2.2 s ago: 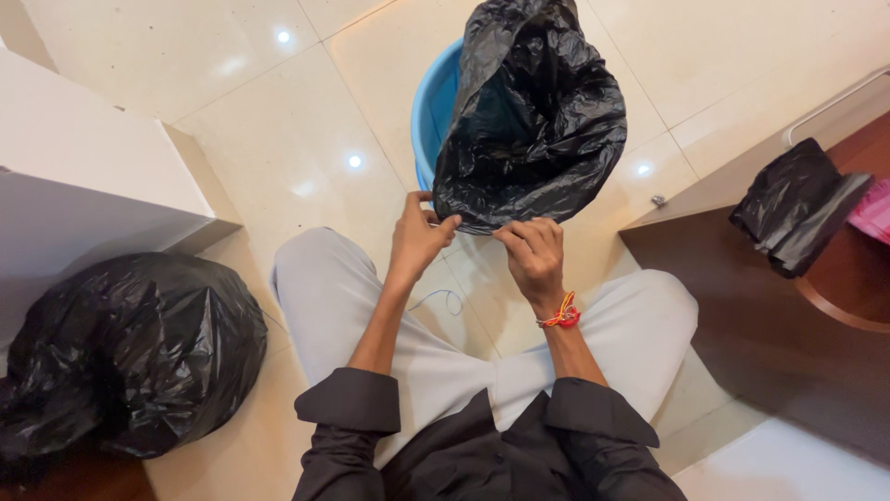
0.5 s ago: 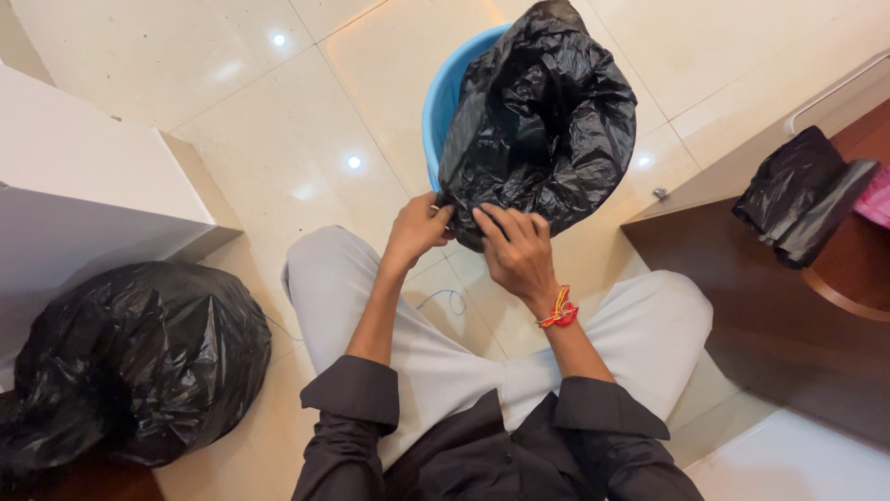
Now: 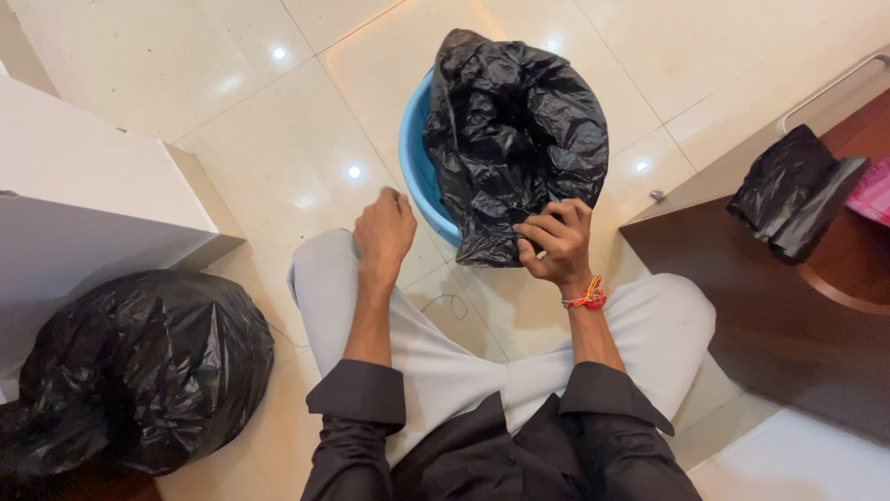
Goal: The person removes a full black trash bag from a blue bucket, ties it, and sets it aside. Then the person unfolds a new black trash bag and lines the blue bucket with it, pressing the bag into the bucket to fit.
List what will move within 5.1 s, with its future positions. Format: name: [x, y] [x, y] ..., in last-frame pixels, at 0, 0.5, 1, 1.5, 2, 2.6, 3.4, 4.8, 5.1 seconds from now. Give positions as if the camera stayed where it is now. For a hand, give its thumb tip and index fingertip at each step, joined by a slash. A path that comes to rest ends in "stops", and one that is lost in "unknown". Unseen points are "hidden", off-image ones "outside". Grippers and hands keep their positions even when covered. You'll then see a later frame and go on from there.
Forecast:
black trash bag liner: [515, 143] [522, 145] [537, 155] [523, 160] [521, 160] [524, 157] [478, 137] [469, 146] [469, 145]
blue plastic bucket: [420, 160] [427, 158] [435, 156] hidden hidden hidden [395, 202] hidden hidden
left hand: [403, 198]/[397, 202] [432, 200]/[407, 187] [453, 204]/[427, 192] [419, 223]/[397, 177] [412, 226]/[391, 173] [451, 225]/[463, 210] [460, 223]/[486, 199] [389, 240]/[389, 236] [416, 218]/[431, 204]
right hand: [520, 238]/[518, 227] [464, 260]/[481, 221] [479, 253]/[473, 252] [455, 279]/[445, 270] [461, 275]/[437, 258] [475, 257]/[460, 232] [512, 233]/[511, 213] [440, 278]/[429, 270] [461, 255]/[441, 226]

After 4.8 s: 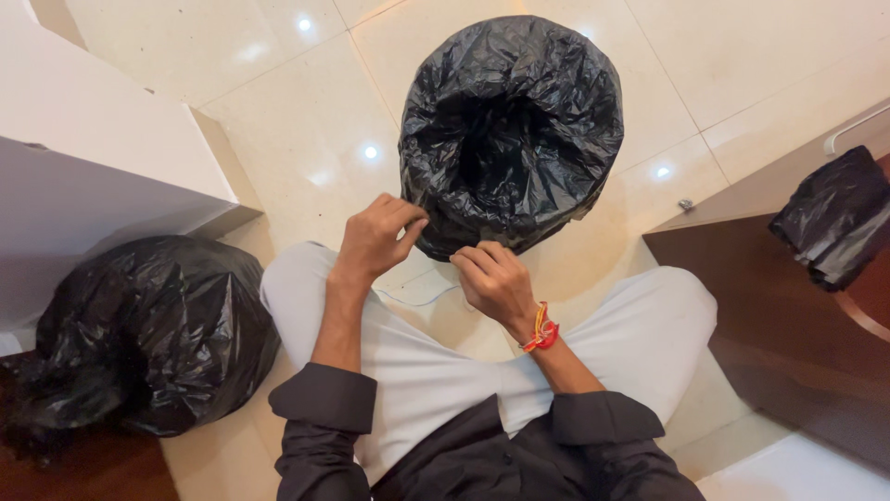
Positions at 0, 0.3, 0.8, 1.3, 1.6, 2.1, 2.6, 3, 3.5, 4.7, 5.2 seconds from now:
black trash bag liner: [510, 135] [512, 133] [507, 122] [518, 120] [524, 114] [506, 107] [507, 112] [503, 110] [472, 116] [489, 118] [486, 115]
blue plastic bucket: hidden hidden hidden hidden hidden hidden [500, 228] [486, 227] [556, 189] hidden hidden
left hand: [420, 224]/[420, 221] [450, 204]/[467, 191] [516, 224]/[524, 209] [445, 193]/[461, 174] [470, 194]/[480, 175] [505, 205]/[542, 180] [483, 175]/[519, 159] [475, 159]/[504, 152] [488, 166]/[503, 156] [509, 179]/[512, 108] [468, 170]/[479, 124]
right hand: [468, 267]/[458, 259] [491, 246]/[475, 214] [539, 221]/[530, 191] [600, 178]/[589, 142] [503, 254]/[498, 236] [514, 223]/[545, 198] [521, 212]/[536, 192] [513, 188]/[505, 183] [524, 219]/[514, 212] [553, 206]/[558, 186] [537, 203]/[555, 162]

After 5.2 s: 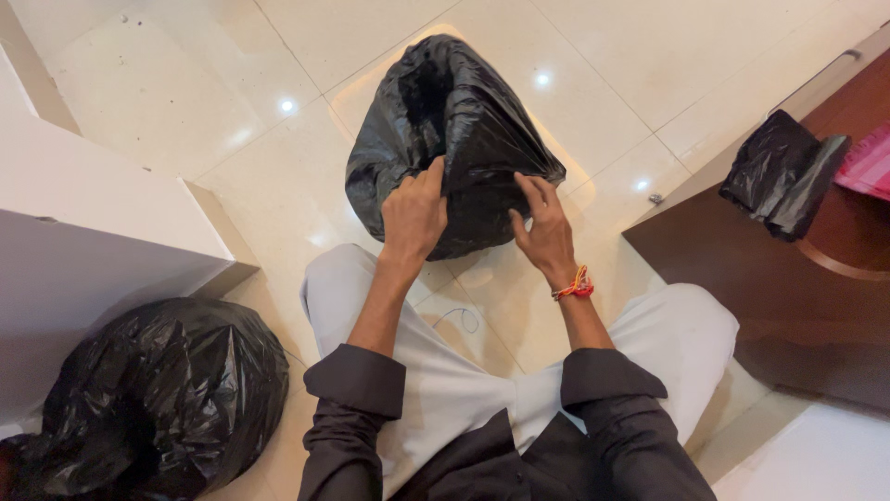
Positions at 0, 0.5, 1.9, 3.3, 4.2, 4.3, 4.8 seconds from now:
black trash bag liner: [448, 142] [437, 189] [456, 180] [452, 197] [466, 186] [470, 182] [474, 164]
left hand: [440, 193]/[442, 150] [478, 149]/[479, 113] [478, 209]/[501, 179] [507, 239]/[527, 191] [573, 187]/[559, 117] [560, 210]/[549, 143] [499, 215]/[505, 183]
right hand: [511, 212]/[518, 172] [468, 271]/[469, 229] [518, 226]/[532, 182] [545, 219]/[548, 211] [552, 207]/[558, 193] [560, 196]/[565, 181] [548, 225]/[557, 188]

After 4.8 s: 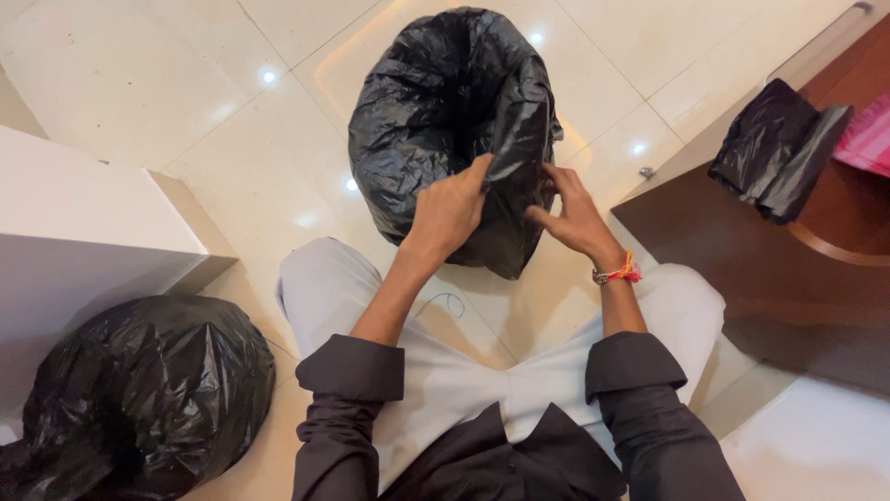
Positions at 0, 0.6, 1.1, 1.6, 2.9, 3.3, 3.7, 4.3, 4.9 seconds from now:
black trash bag liner: [455, 136] [451, 132] [467, 118] [459, 126] [435, 134] [431, 132] [421, 134] [422, 138] [434, 142]
left hand: [482, 191]/[487, 157] [506, 182]/[488, 120] [507, 184]/[509, 143] [502, 174]/[513, 144] [493, 155]/[497, 125] [479, 142]/[478, 108] [467, 134]/[458, 100] [451, 139]/[419, 87] [491, 168]/[480, 128]
right hand: [534, 201]/[545, 160] [545, 202]/[550, 195] [549, 199]/[559, 183] [528, 202]/[552, 178] [469, 227]/[475, 213] [473, 221]/[483, 187] [498, 196]/[496, 171] [519, 203]/[517, 194] [547, 195]/[548, 175]

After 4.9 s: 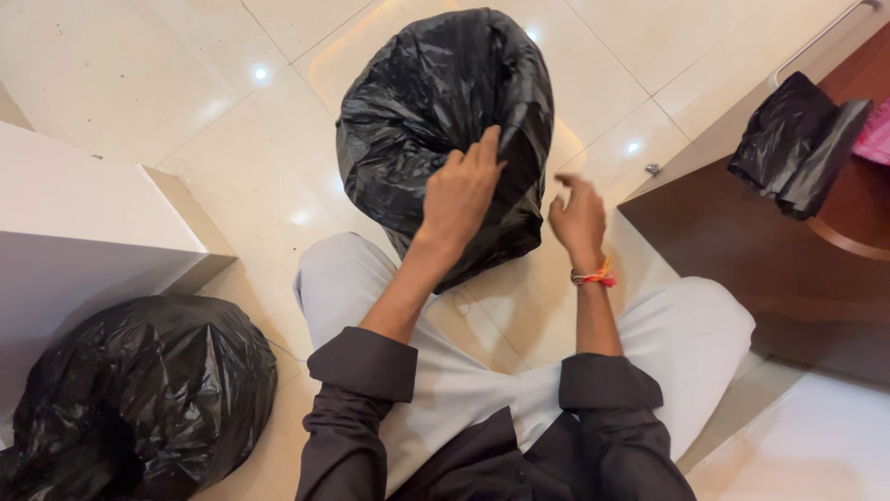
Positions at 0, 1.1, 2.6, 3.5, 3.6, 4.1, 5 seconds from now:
black trash bag liner: [445, 139] [493, 156] [533, 220] [543, 224] [546, 228] [557, 236] [542, 237]
left hand: [503, 166]/[493, 126] [464, 204]/[469, 179] [464, 202]/[473, 159] [459, 228]/[467, 159] [452, 215]/[472, 159] [463, 201]/[487, 162] [492, 223]/[524, 187]
right hand: [557, 194]/[558, 173] [589, 168]/[608, 139] [463, 248]/[493, 179] [462, 223]/[479, 171] [463, 223]/[481, 180] [477, 215]/[482, 183] [543, 245]/[552, 186]

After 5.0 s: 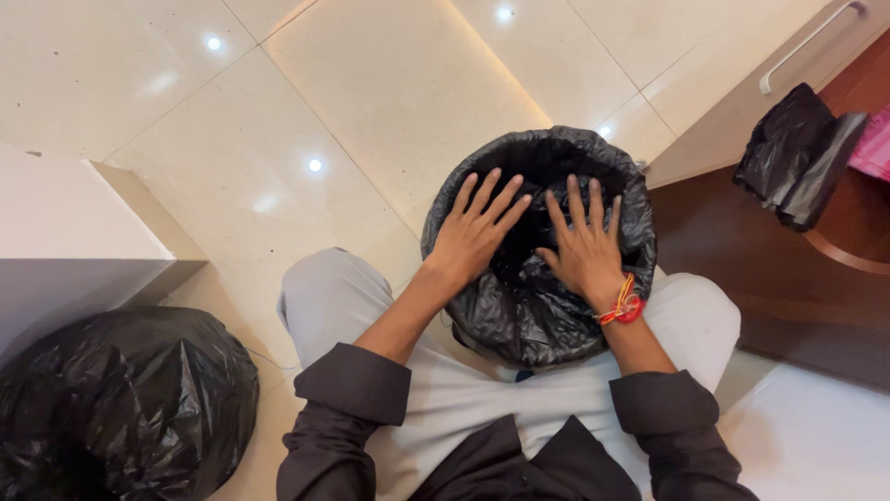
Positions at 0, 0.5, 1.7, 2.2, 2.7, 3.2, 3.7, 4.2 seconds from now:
left hand: [488, 230]/[522, 194] [490, 252]/[494, 221] [533, 291]/[521, 259] [510, 316]/[499, 296] [511, 251]/[521, 228] [509, 251]/[518, 232] [489, 262]/[486, 239] [508, 274]/[514, 251]
right hand: [539, 252]/[550, 191] [537, 257]/[557, 215] [528, 293]/[530, 241] [552, 314]/[551, 281] [511, 224]/[511, 198] [520, 279]/[515, 238] [522, 287]/[491, 242] [485, 265]/[479, 238]

